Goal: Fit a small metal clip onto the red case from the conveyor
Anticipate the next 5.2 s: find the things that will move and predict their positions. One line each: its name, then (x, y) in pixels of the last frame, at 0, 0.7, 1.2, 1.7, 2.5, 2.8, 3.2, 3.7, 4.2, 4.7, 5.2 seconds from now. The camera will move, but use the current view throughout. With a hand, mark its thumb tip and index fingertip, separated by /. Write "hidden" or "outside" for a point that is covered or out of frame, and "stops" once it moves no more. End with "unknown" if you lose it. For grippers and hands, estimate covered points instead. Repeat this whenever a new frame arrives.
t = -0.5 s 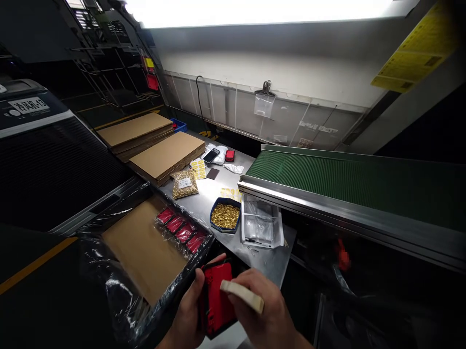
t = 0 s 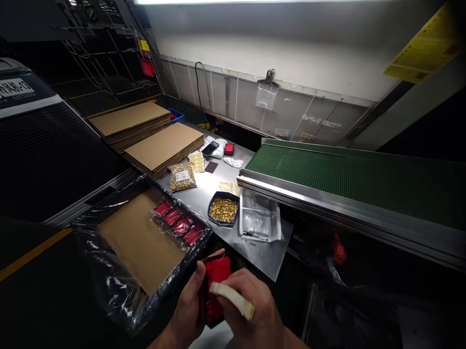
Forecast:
red and black case: (216, 286) (222, 284) (221, 297) (231, 289) (234, 297) (234, 298) (220, 300) (208, 305) (223, 304) (227, 308) (226, 312)
beige oval pad: (233, 299) (268, 268) (264, 256) stops
small metal clipper: (250, 243) (250, 243) (250, 243) (250, 243) (250, 243) (250, 243) (250, 243) (248, 249) (259, 257) (260, 278) (263, 278)
left hand: (202, 261)/(214, 250) (202, 255)/(223, 248) (204, 285)/(224, 258) (241, 332)/(239, 263) outside/(243, 271) (237, 344)/(242, 271) (219, 329)/(226, 278) outside/(213, 278) (226, 326)/(234, 268) (223, 324)/(235, 272) (221, 330)/(236, 277)
right hand: (228, 289)/(225, 283) (258, 267)/(263, 260) (264, 258)/(268, 255) (251, 285)/(246, 259) (248, 290)/(244, 272) (250, 279)/(244, 274) (252, 253)/(250, 254) (248, 250)/(248, 248) (259, 265)/(260, 248) (265, 286)/(264, 271) (270, 286)/(267, 274)

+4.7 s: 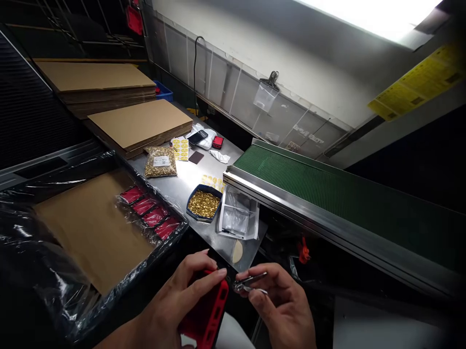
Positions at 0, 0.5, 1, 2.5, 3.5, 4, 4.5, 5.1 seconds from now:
red and black case: (208, 313) (206, 319) (207, 321) (179, 310) (174, 324) (170, 324) (172, 321) (186, 312)
small metal clipper: (248, 283) (251, 283) (248, 296) (234, 269) (222, 252) (231, 262) (244, 271) (193, 286)
left hand: (199, 330)/(221, 276) (197, 336)/(222, 281) (191, 338)/(225, 284) (192, 323)/(192, 272) (188, 345)/(183, 277) (163, 296)/(172, 289) (177, 270)/(197, 281) (174, 261)/(199, 263)
right hand: (252, 291)/(250, 274) (255, 290)/(253, 277) (252, 308)/(251, 287) (232, 270)/(233, 266) (222, 251)/(225, 251) (231, 263)/(232, 261) (242, 272)/(244, 275) (195, 298)/(195, 291)

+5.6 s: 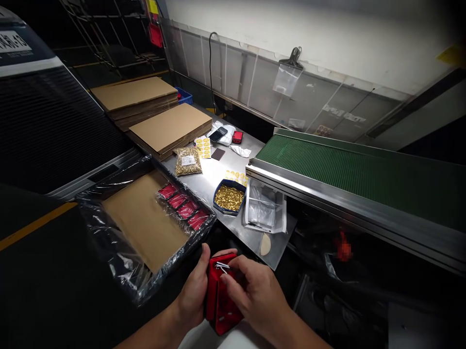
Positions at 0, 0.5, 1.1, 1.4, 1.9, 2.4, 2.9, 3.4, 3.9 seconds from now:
red and black case: (223, 294) (227, 300) (229, 309) (231, 304) (246, 282) (249, 290) (244, 278) (253, 278) (245, 293)
small metal clipper: (223, 268) (231, 269) (228, 273) (248, 266) (263, 249) (264, 251) (274, 245) (279, 248) (256, 256)
left hand: (209, 245)/(233, 249) (216, 247)/(244, 266) (222, 249)/(248, 271) (219, 248)/(248, 272) (225, 254)/(231, 243) (245, 285)/(246, 264) (237, 301)/(231, 266) (241, 287)/(234, 265) (239, 278)/(240, 270)
right hand: (227, 278)/(227, 276) (238, 278)/(231, 261) (238, 276)/(231, 267) (254, 280)/(251, 264) (269, 257)/(258, 261) (273, 254)/(261, 262) (280, 249)/(263, 250) (288, 253)/(270, 255) (260, 268)/(250, 266)

